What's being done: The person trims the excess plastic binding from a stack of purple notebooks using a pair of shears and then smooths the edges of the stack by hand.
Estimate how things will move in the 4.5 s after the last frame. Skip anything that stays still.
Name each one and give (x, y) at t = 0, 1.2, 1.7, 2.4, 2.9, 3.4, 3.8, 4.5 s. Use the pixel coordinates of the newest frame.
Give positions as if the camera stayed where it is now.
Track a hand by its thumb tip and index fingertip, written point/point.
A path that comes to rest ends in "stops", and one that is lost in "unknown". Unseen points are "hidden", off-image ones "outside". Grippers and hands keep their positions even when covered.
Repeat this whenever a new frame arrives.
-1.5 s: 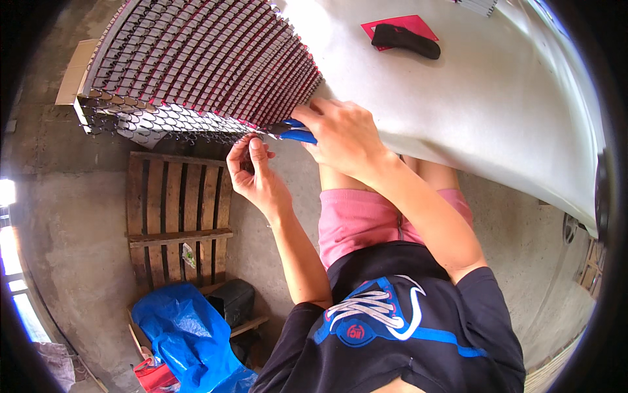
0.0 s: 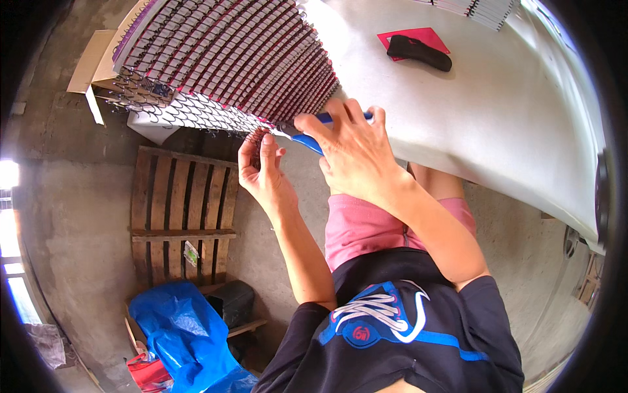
blue-handled shears: (302, 133) (305, 126) (300, 124) (303, 117) (300, 124) (296, 117) (291, 118) (287, 115)
left hand: (265, 138)/(258, 130) (268, 136)/(249, 124) (261, 140)/(255, 129) (261, 137)/(250, 124) (255, 135)/(249, 126) (250, 136)/(246, 124) (249, 132)/(245, 121) (244, 135)/(239, 121)
right hand: (326, 147)/(306, 117) (324, 130)/(319, 116) (311, 134)/(308, 112) (312, 129)/(308, 102) (316, 131)/(312, 113) (310, 126)/(303, 101) (308, 128)/(303, 106) (300, 127)/(293, 101)

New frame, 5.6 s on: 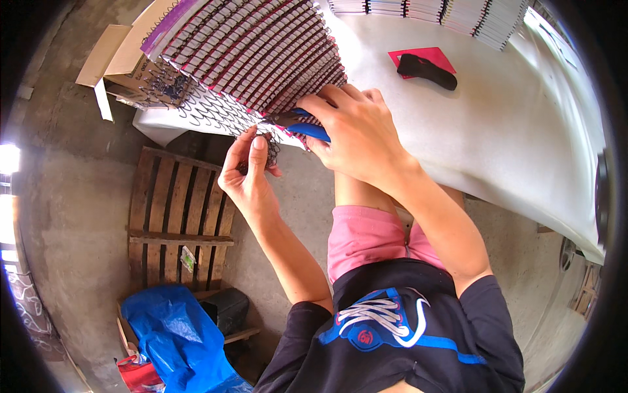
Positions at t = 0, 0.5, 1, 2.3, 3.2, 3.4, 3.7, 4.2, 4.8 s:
blue-handled shears: (299, 123) (314, 116) (299, 117) (305, 120) (432, 137) (432, 137) (430, 140) (435, 131) (329, 125)
bunch of black spiral binding offcuts: (260, 157) (260, 158) (256, 154) (256, 150) (231, 133) (221, 50) hidden hidden hidden
left hand: (255, 137)/(252, 127) (256, 134)/(245, 124) (258, 137)/(249, 123) (257, 135)/(251, 123) (225, 127)/(227, 121) (225, 44)/(220, 41) (221, 11)/(230, 15) (208, 145)/(171, 105) (231, 122)/(234, 119)
right hand: (312, 134)/(308, 107) (322, 132)/(317, 101) (314, 130)/(308, 102) (309, 137)/(306, 109) (424, 145)/(427, 125) (428, 146)/(431, 125) (425, 149)/(426, 127) (423, 141)/(426, 117) (333, 144)/(332, 103)

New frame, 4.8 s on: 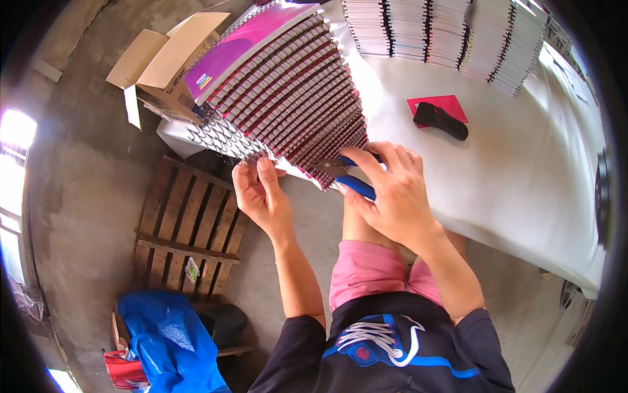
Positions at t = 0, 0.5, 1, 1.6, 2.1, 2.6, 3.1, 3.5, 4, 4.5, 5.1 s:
blue-handled shears: (346, 172) (316, 170) (326, 169) (316, 160) (319, 161) (325, 154) (308, 156) (326, 147) (308, 151) (322, 142) (305, 145)
bunch of black spiral binding offcuts: (255, 162) (258, 165) (258, 166) (259, 164) (265, 165) (269, 183) (254, 173) (255, 175) (256, 176) (255, 177) (242, 170)
left hand: (259, 159)/(262, 155) (266, 163)/(257, 156) (267, 165)/(261, 155) (267, 165)/(268, 156) (268, 165)/(270, 155) (248, 173)/(258, 164) (261, 155)/(261, 145) (266, 157)/(260, 148) (267, 158)/(261, 150) (238, 170)/(251, 157) (245, 151)/(245, 140)
right hand: (347, 189)/(350, 153) (320, 186)/(321, 154) (333, 182)/(334, 154) (328, 175)/(325, 144) (329, 176)/(326, 151) (332, 172)/(329, 134) (327, 172)/(319, 139) (332, 165)/(330, 129) (322, 166)/(319, 135) (330, 161)/(324, 122) (318, 160)/(315, 129)

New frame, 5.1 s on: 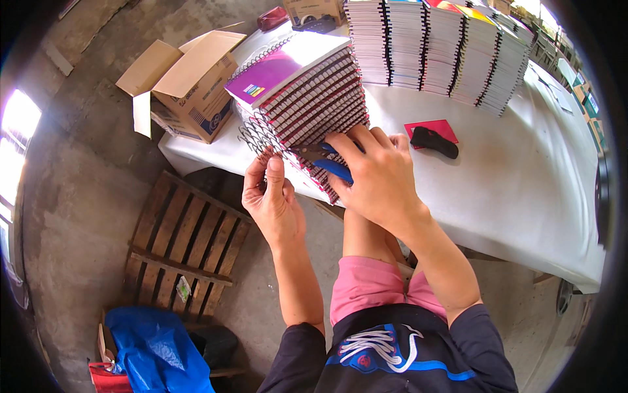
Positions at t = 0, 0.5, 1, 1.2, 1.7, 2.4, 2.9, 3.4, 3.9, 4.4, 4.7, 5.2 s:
blue-handled shears: (324, 158) (335, 154) (320, 159) (327, 159) (320, 149) (390, 134) hidden hidden (349, 163) (328, 144) (323, 147) (336, 143)
bunch of black spiral binding offcuts: (266, 177) (265, 182) (267, 182) (272, 179) (268, 183) (255, 177) (259, 198) (240, 184) (255, 174) (258, 160) (260, 161) (260, 168)
left hand: (271, 159)/(270, 150) (275, 160)/(270, 152) (278, 162)/(276, 153) (260, 172)/(267, 157) (241, 162)/(252, 142) (253, 160)/(250, 144) (243, 191)/(245, 184) (249, 166)/(231, 151) (264, 146)/(259, 146) (263, 140)/(270, 144) (261, 141)/(270, 147) (264, 143)/(265, 142)
right hand: (334, 172)/(334, 143) (343, 168)/(341, 137) (332, 176)/(329, 147) (337, 172)/(333, 143) (330, 164)/(331, 132) (382, 151)/(389, 122) unknown

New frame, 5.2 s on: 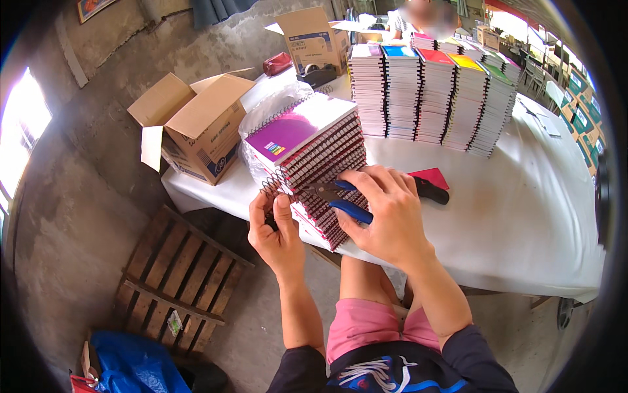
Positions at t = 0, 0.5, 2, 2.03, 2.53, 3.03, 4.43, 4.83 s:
blue-handled shears: (341, 197) (318, 196) (327, 191) (331, 186) (319, 182) (432, 188) (345, 189) (327, 189)
bunch of black spiral binding offcuts: (272, 216) (270, 218) (255, 214) (256, 214) (258, 215) (231, 215) hidden hidden
left hand: (277, 195)/(277, 193) (279, 198)/(277, 190) (272, 189)/(265, 178) (272, 189)/(265, 179) (277, 190)/(272, 180) (215, 202)/(215, 194) (273, 164)/(287, 144) (272, 166)/(285, 144)
right hand: (341, 213)/(348, 179) (323, 211)/(330, 183) (333, 205)/(335, 171) (335, 203)/(337, 167) (331, 199)/(329, 166) (418, 193)/(424, 178) (347, 209)/(336, 177) (325, 207)/(315, 178)

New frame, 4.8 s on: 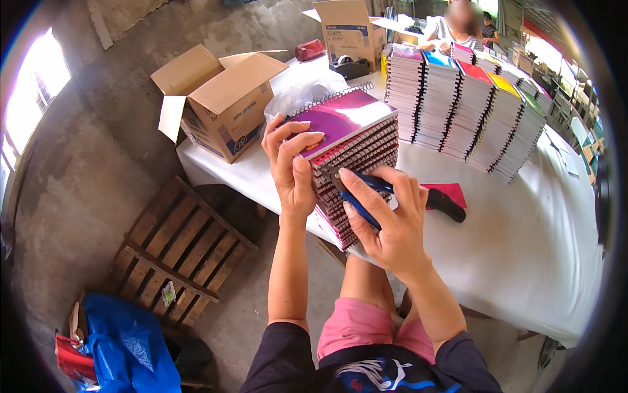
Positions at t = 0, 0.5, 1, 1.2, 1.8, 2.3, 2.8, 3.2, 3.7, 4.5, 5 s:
blue-handled shears: (355, 191) (356, 200) (360, 201) (356, 197) (348, 214) (359, 208) (350, 217) (349, 210) (353, 213) (350, 216) (343, 225)
right hand: (349, 208)/(346, 177) (352, 213)/(349, 179) (356, 216)/(358, 182) (354, 215)/(351, 181) (351, 223)/(345, 203) (353, 224)/(360, 187) (348, 232)/(350, 200) (345, 224)/(350, 193) (351, 223)/(349, 196) (352, 232)/(348, 207) (344, 238)/(344, 214)

